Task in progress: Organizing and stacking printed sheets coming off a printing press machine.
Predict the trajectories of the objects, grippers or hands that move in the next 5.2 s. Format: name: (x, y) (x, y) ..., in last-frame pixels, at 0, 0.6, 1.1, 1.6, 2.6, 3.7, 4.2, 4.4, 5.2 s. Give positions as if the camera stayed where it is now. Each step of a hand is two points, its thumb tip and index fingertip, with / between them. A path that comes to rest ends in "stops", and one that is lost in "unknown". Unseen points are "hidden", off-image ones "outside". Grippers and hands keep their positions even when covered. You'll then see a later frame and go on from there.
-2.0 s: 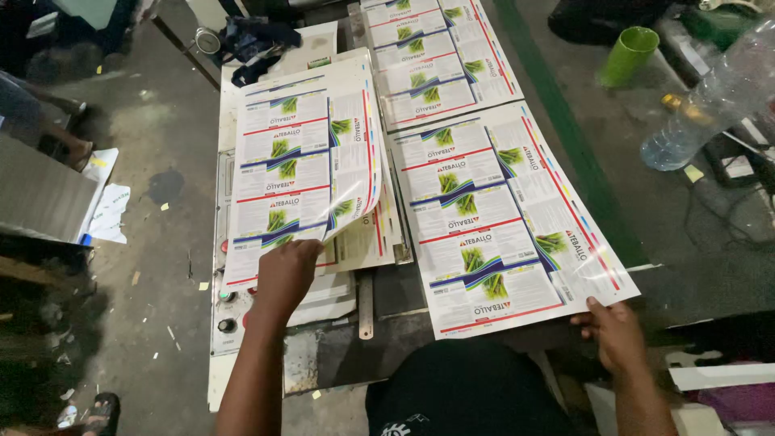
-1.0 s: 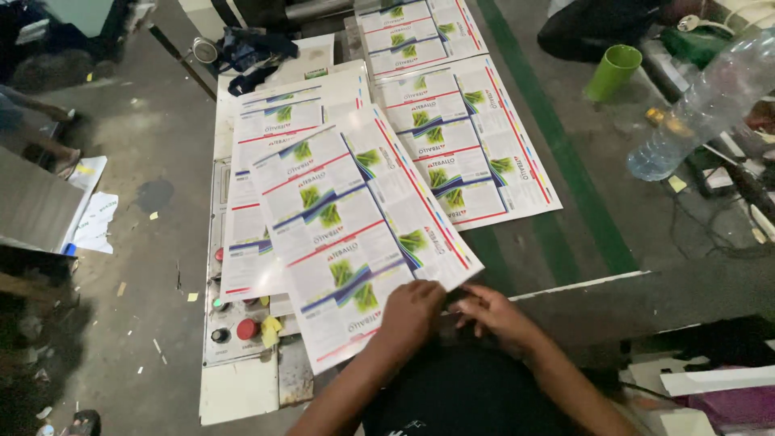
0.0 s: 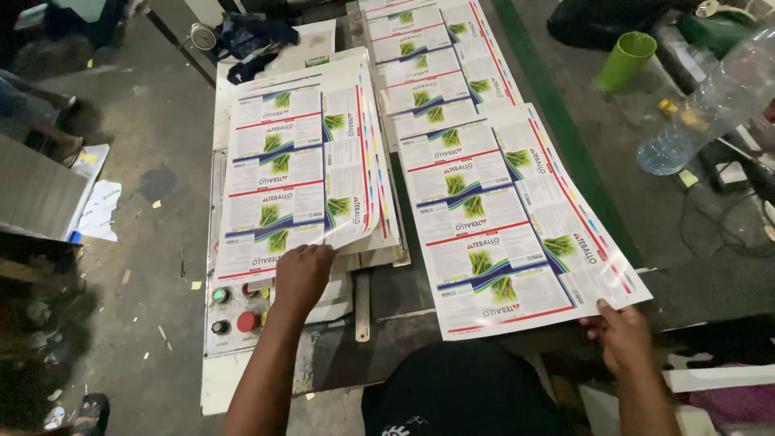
printed label sheet: (509, 220) (490, 192) (443, 133) (443, 133) (443, 133) (443, 133) (443, 133) (443, 133) hidden
printed label sheet: (300, 176) (298, 171) (308, 189) (358, 244) (505, 227) (423, 38) stops
printed label sheet: hidden hidden hidden (268, 133) (278, 189) (302, 208) (404, 235) (460, 210) (498, 194)
printed label sheet: hidden hidden hidden hidden hidden (134, 248) (134, 248) (134, 248) (298, 199)
left hand: (326, 258)/(328, 258) (301, 236)/(301, 237) (361, 280)/(359, 268) (450, 307)/(438, 299) (331, 256)/(325, 262) (408, 285)/(412, 260) (394, 292)/(401, 277) (361, 280)/(350, 246) (332, 261)/(334, 262)
right hand: (601, 302)/(597, 295) (557, 264)/(553, 259) (515, 285)/(510, 272) (485, 291)/(476, 287) (593, 294)/(597, 276) (480, 270)/(476, 258) (521, 276)/(519, 266) (567, 275)/(564, 271) (571, 259)/(569, 252)

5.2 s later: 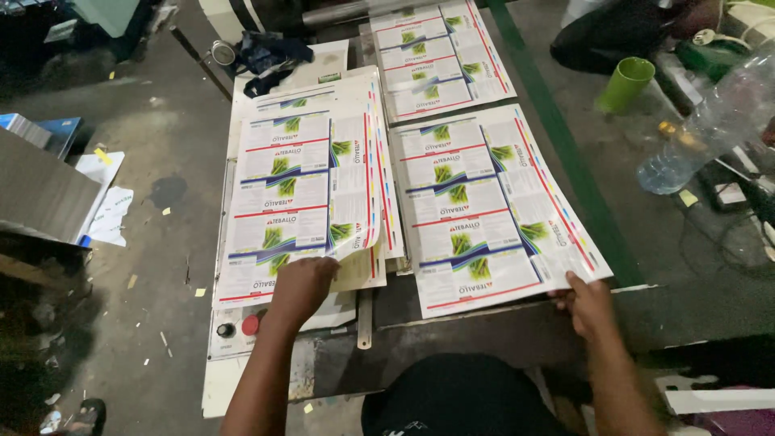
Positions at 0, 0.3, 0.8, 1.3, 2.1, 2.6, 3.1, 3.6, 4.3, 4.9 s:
printed label sheet: (494, 206) (421, 27) (421, 27) (421, 27) (421, 27) (421, 27) (421, 27) (421, 27) hidden hidden
printed label sheet: (303, 203) (281, 195) (330, 278) (453, 235) (491, 218) (416, 29) stops
printed label sheet: hidden hidden (247, 211) (247, 211) (304, 206) (288, 210) (373, 251) (460, 227) (494, 226) (422, 71)
printed label sheet: hidden hidden hidden hidden hidden hidden (249, 230) (249, 230) (300, 214) (298, 223)
left hand: (333, 271)/(334, 271) (284, 248)/(281, 249) (463, 332)/(453, 317) (345, 303)/(338, 271) (326, 285)/(332, 285) (290, 266)/(288, 259) (462, 324)/(458, 304) (356, 309)/(345, 273) (341, 271)/(339, 269) (341, 285)/(341, 276)
right hand: (568, 275)/(567, 268) (559, 264)/(556, 258) (466, 301)/(458, 300) (578, 283)/(570, 278) (585, 296)/(581, 289) (561, 269)/(562, 259) (471, 295)/(460, 295) (572, 295)/(569, 285) (601, 315)/(598, 307) (544, 271)/(548, 262)

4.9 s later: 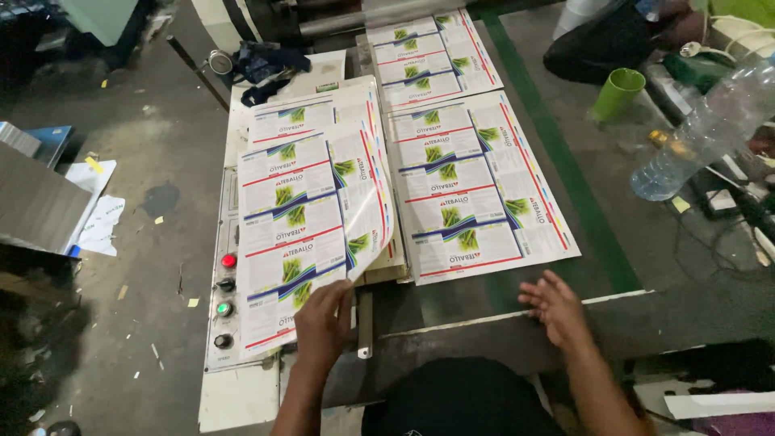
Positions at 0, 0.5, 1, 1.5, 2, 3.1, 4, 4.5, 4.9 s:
printed label sheet: (312, 230) (381, 250) (474, 242) (509, 238) (493, 212) (451, 101) stops
printed label sheet: hidden (300, 178) (300, 178) (320, 178) (334, 215) (456, 247) (490, 234) (436, 69) (436, 69)
printed label sheet: hidden hidden hidden hidden hidden (301, 196) (309, 179) (312, 191) (370, 239)
left hand: (346, 293)/(346, 284) (454, 327)/(448, 306) (348, 284)/(340, 263) (322, 252)/(323, 251) (346, 283)/(345, 280) (351, 273)/(344, 256) (315, 246)/(313, 251) (299, 250)/(298, 244) (436, 321)/(435, 294)
right hand: (544, 281)/(547, 273) (465, 305)/(455, 304) (573, 312)/(566, 310) (598, 330)/(594, 323) (564, 284)/(560, 279) (550, 307)/(544, 301) (579, 323)/(574, 314) (553, 299)/(551, 290) (460, 312)/(450, 297)

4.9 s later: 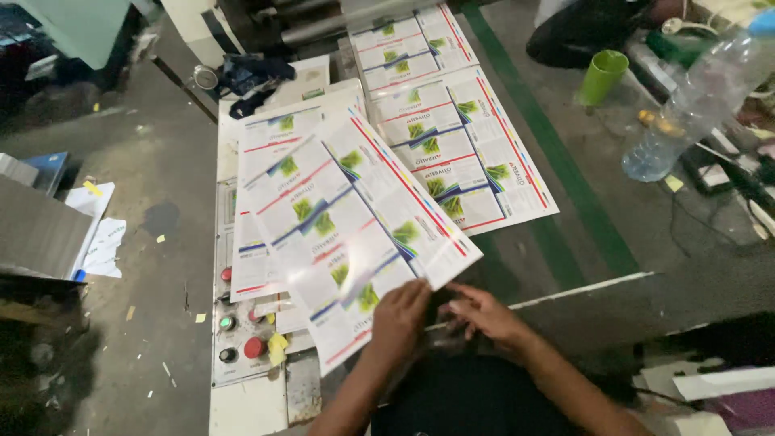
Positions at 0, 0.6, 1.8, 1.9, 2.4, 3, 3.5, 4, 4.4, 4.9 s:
printed label sheet: (354, 233) (472, 210) (470, 182) (416, 97) stops
printed label sheet: (266, 163) (266, 163) (296, 189) (291, 190) (303, 222) (440, 242) (491, 227) (474, 196) (420, 89) (420, 89)
printed label sheet: hidden hidden hidden hidden (182, 253) (182, 253) (297, 196) (312, 206) (309, 198) (369, 247)
left hand: (431, 313)/(428, 286) (349, 279)/(332, 253) (315, 253)/(311, 254) (305, 245)/(298, 245) (411, 273)/(409, 265) (367, 294)/(353, 264) (336, 263)/(334, 265) (339, 263)/(335, 263) (342, 260)/(339, 260) (451, 316)/(442, 295)
right hand: (457, 303)/(446, 289) (554, 285)/(549, 280) (545, 261)/(541, 257) (550, 267)/(549, 259) (453, 283)/(445, 270) (551, 279)/(549, 258) (599, 304)/(599, 290) (558, 253)/(555, 249) (514, 285)/(509, 274) (482, 288)/(474, 286)

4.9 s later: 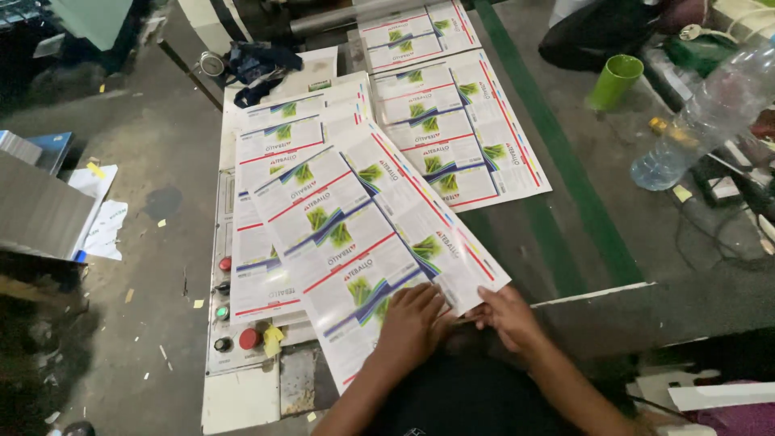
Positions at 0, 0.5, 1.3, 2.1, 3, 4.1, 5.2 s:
printed label sheet: (369, 248) (479, 229) (481, 209) (398, 79) stops
printed label sheet: (272, 170) (272, 170) (307, 207) (373, 243) (505, 239) (429, 79) (429, 79)
printed label sheet: hidden hidden hidden (261, 191) (297, 179) (327, 204) (505, 238)
printed label sheet: hidden hidden hidden hidden hidden (245, 246) (299, 183)
left hand: (450, 318)/(442, 297) (362, 303)/(348, 272) (331, 271)/(329, 267) (439, 311)/(432, 291) (318, 242)/(319, 244) (399, 290)/(404, 270) (323, 256)/(325, 258)
right hand: (483, 290)/(474, 287) (588, 299)/(583, 291) (565, 274)/(561, 270) (480, 290)/(472, 290) (602, 319)/(597, 314) (468, 300)/(462, 288) (593, 323)/(586, 316)

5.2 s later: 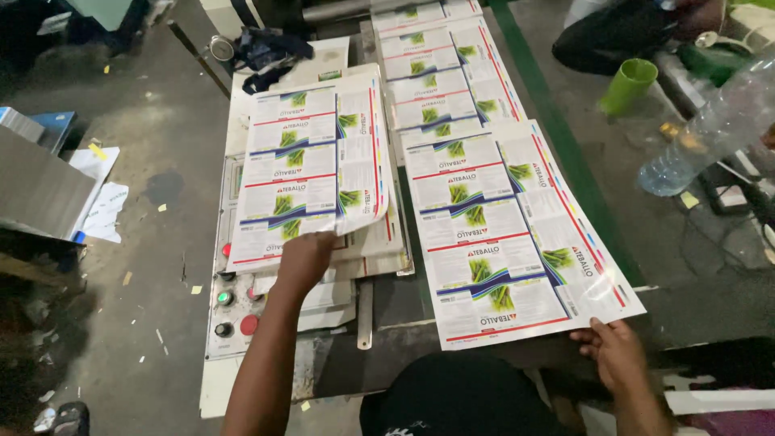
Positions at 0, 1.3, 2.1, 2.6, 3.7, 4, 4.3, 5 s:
printed label sheet: (511, 233) (419, 31) (419, 31) (419, 31) (419, 31) (419, 31) (419, 31) hidden
printed label sheet: (310, 167) (403, 213) (502, 227) (504, 223) (432, 139) stops
printed label sheet: hidden (286, 165) (317, 181) (317, 188) (379, 215) (432, 224) (498, 214) (502, 215)
printed label sheet: hidden hidden hidden hidden (243, 218) (243, 218) (243, 218) (328, 198)
left hand: (329, 243)/(330, 245) (442, 301)/(445, 281) (349, 272)/(345, 265) (344, 264)/(337, 265) (454, 313)/(449, 290) (382, 294)/(381, 284) (343, 290)/(344, 275) (341, 255)/(338, 253)
right hand: (594, 321)/(587, 314) (465, 304)/(455, 290) (592, 310)/(586, 302) (593, 317)/(588, 310) (466, 288)/(456, 290) (530, 283)/(524, 280) (594, 301)/(591, 293) (585, 300)/(583, 289)

